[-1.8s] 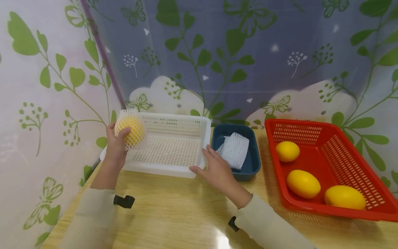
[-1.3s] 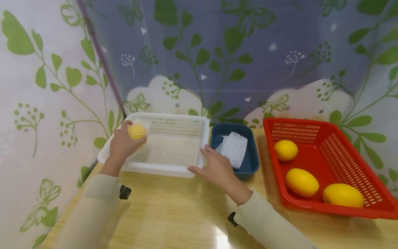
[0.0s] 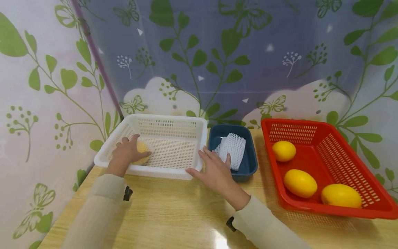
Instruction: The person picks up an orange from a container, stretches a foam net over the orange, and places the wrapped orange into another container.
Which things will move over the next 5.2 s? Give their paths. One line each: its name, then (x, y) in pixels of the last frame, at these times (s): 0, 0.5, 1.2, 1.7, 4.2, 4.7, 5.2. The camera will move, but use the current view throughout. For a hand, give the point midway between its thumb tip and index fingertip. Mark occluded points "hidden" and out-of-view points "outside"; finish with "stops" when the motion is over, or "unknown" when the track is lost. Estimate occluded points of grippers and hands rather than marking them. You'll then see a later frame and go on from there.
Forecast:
orange wrapped in white foam net: (142, 151) (146, 154) (155, 155) stops
left hand: (147, 143) (152, 143) (151, 133) (182, 130) (284, 182) stops
right hand: (193, 158) (194, 158) (195, 161) (226, 157) unknown

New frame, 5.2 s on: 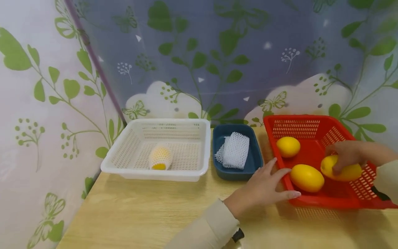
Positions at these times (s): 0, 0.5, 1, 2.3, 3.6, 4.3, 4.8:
large yellow orange: hidden (326, 145) (298, 145) (240, 190) (238, 199) stops
left hand: (290, 177) (290, 174) (271, 145) (235, 180) (234, 189) stops

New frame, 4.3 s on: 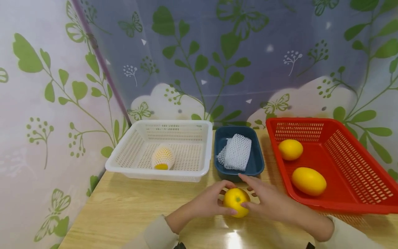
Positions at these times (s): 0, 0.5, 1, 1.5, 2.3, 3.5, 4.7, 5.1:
large yellow orange: (236, 202) (237, 200) (237, 200) (236, 200) (236, 201) (233, 202) (235, 214) (236, 218)
white foam net sleeve: (238, 152) (238, 152) (236, 154) (235, 153) (239, 149) (244, 149) (244, 154) (244, 159)
left hand: (235, 195) (235, 193) (235, 192) (234, 193) (235, 194) (235, 196) (238, 210) (239, 213)
right hand: (237, 185) (239, 153) (232, 142) (232, 148) (241, 142) (246, 143) (245, 148) (246, 152)

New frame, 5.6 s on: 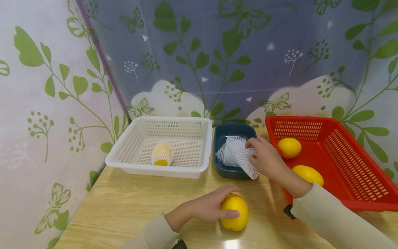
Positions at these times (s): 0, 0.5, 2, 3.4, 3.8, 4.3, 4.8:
large yellow orange: (234, 212) (233, 211) (233, 211) (233, 211) (233, 211) (232, 209) (231, 201)
white foam net sleeve: (244, 158) (244, 162) (238, 171) (239, 226) (237, 232) (235, 221) (233, 208)
left hand: (238, 197) (218, 154) (219, 162) (220, 209) (219, 220) (218, 207) (219, 193)
right hand: (247, 151) (247, 153) (234, 150) (239, 201) (244, 212) (240, 198) (236, 189)

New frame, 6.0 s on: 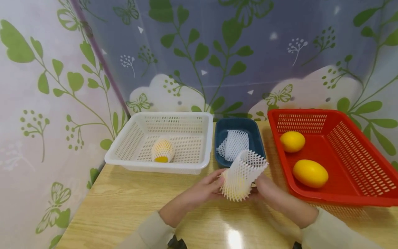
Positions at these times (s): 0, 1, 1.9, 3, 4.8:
large yellow orange: (236, 185) (235, 181) (230, 171) (237, 170) (239, 173)
white foam net sleeve: (243, 174) (231, 159) (234, 155) (237, 159) (243, 173)
left hand: (226, 172) (226, 166) (222, 159) (223, 161) (226, 163)
right hand: (240, 169) (235, 165) (240, 164) (242, 158) (242, 160)

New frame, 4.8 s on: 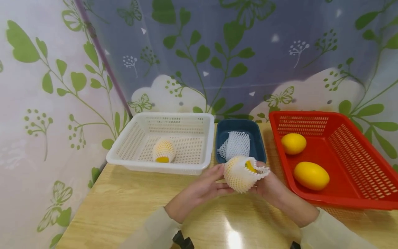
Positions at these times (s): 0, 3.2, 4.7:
large yellow orange: (240, 174) (239, 184) (238, 181)
white foam net sleeve: (244, 174) (240, 185) (238, 179)

